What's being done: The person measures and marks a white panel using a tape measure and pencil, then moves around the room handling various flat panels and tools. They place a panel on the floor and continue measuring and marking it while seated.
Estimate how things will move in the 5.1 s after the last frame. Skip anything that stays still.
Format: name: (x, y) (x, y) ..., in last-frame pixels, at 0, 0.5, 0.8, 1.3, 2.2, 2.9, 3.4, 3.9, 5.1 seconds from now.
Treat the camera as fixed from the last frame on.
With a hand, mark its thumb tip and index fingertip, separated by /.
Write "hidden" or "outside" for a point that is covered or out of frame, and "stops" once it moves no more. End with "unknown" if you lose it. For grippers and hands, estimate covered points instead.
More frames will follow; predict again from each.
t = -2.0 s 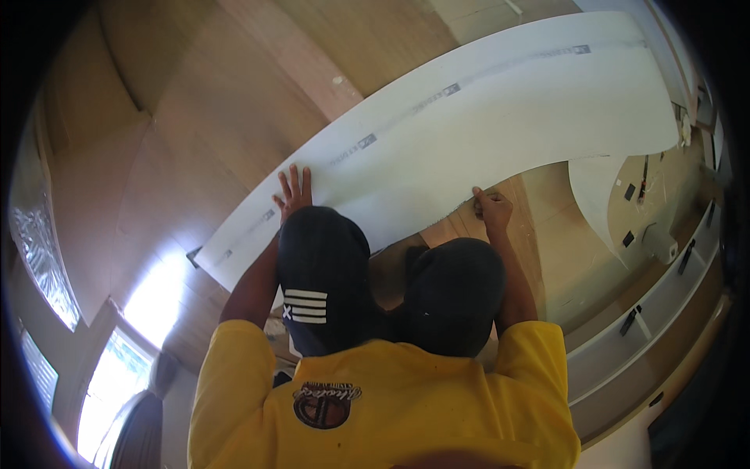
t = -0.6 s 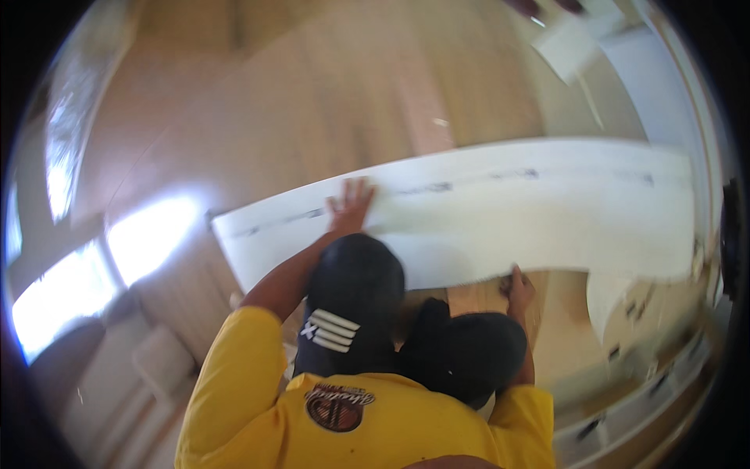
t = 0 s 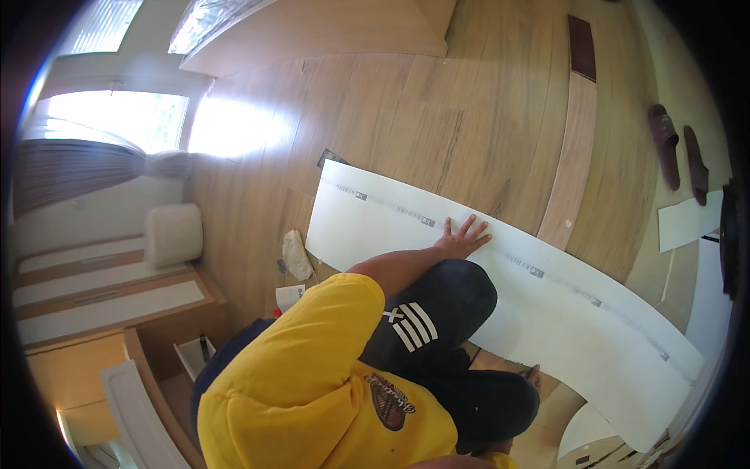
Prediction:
left hand: (472, 262)/(488, 238) (465, 252)/(483, 236) (455, 255)/(473, 232) (453, 228)/(469, 220) (434, 236)/(475, 208) (512, 254)/(499, 233) (516, 256)/(502, 232) (372, 252)/(377, 233) (172, 221)/(178, 227)
right hand: (538, 365)/(527, 377) (528, 364)/(525, 369) (513, 360)/(517, 372) (513, 354)/(520, 366) (518, 345)/(526, 359) (517, 343)/(526, 356) (518, 341)/(526, 354) (384, 412)/(382, 410) (323, 360)/(361, 370)

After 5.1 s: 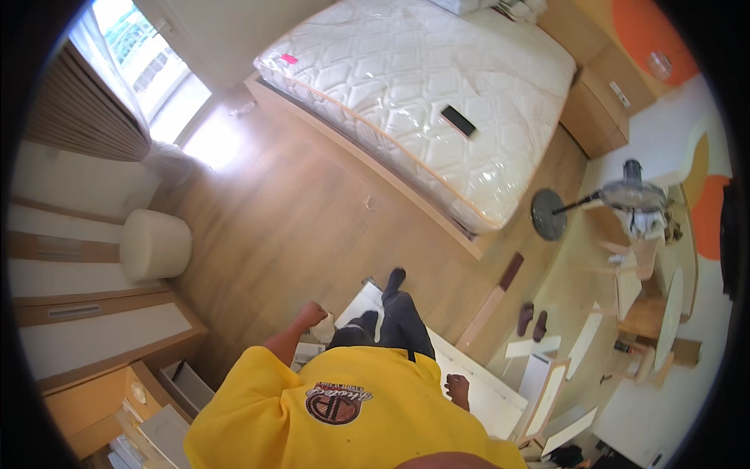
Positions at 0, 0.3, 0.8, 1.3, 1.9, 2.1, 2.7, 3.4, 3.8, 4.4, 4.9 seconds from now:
long brown plywood board: hidden hidden (280, 51) (280, 51) (280, 51) (280, 51) (264, 64) (269, 65) (268, 65) (244, 10) (166, 16)
left hand: (327, 316)/(322, 317) (298, 308)/(297, 312) (264, 276)/(270, 280) (184, 181)/(187, 186) (177, 107)/(177, 110) (184, 96)/(184, 98) (188, 103)/(191, 102) (190, 99)/(192, 98) (190, 99)/(193, 98) (200, 81)/(203, 83) (222, 34)/(229, 43)
right hand: (448, 375)/(449, 377) (453, 294)/(454, 299) (362, 162)/(368, 166) (312, 128)/(315, 134) (237, 74)/(239, 80) (232, 80)/(231, 86) (253, 103)/(259, 109) (255, 100)/(263, 108) (254, 99)/(260, 109) (218, 56)/(220, 57) (142, 67)/(143, 66)

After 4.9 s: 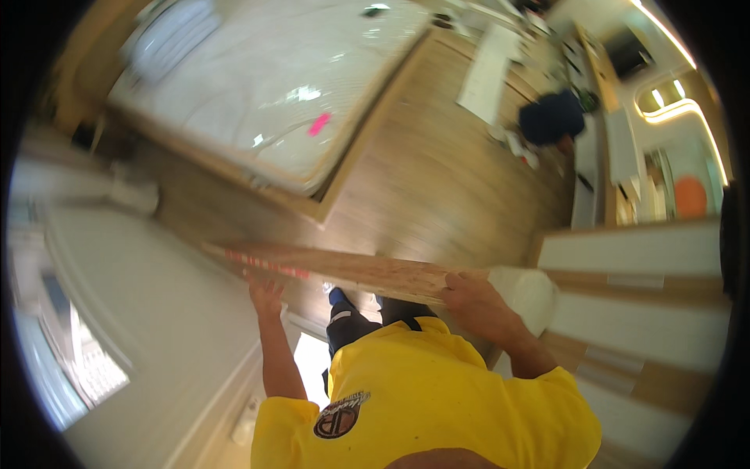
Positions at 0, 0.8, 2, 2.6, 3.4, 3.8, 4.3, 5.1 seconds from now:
long brown plywood board: (340, 272) (541, 273) (567, 162) (566, 106) (544, 40) (531, 36) (515, 21) outside
left hand: (251, 273)/(258, 272) (443, 248)/(445, 255) (517, 147)/(514, 151) (523, 83)/(520, 86) (513, 37)/(512, 40) (511, 27)/(510, 30) (510, 14)/(508, 17) outside
right hand: (452, 305)/(451, 302) (644, 266)/(649, 262) (675, 218)/(667, 219) (648, 122)/(643, 128) (603, 24)/(607, 39) (584, 7)/(591, 21) outside outside

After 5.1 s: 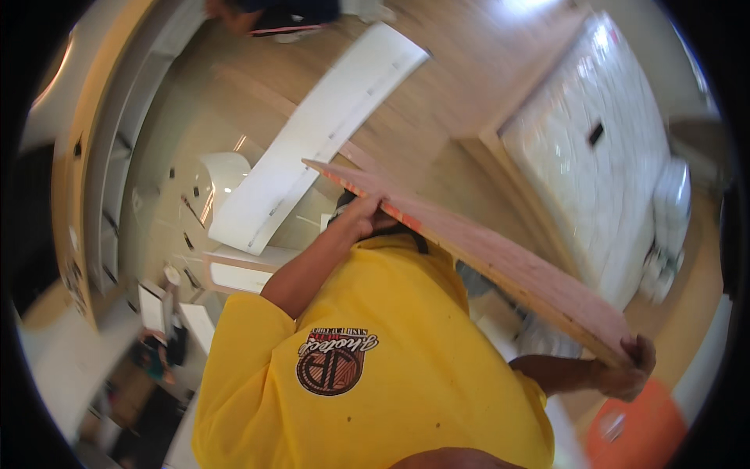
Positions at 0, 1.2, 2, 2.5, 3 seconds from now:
long brown plywood board: (451, 234) (453, 268) (450, 258) (457, 272) (441, 274)
left hand: (388, 195)/(391, 197) (403, 217)/(396, 226) (398, 252)/(393, 262) (408, 252)/(412, 264) (392, 267)/(399, 275)
right hand: (643, 380)/(645, 338) (601, 383)/(595, 392) (615, 368)/(617, 387) (603, 377)/(607, 387) (603, 360)/(607, 367)

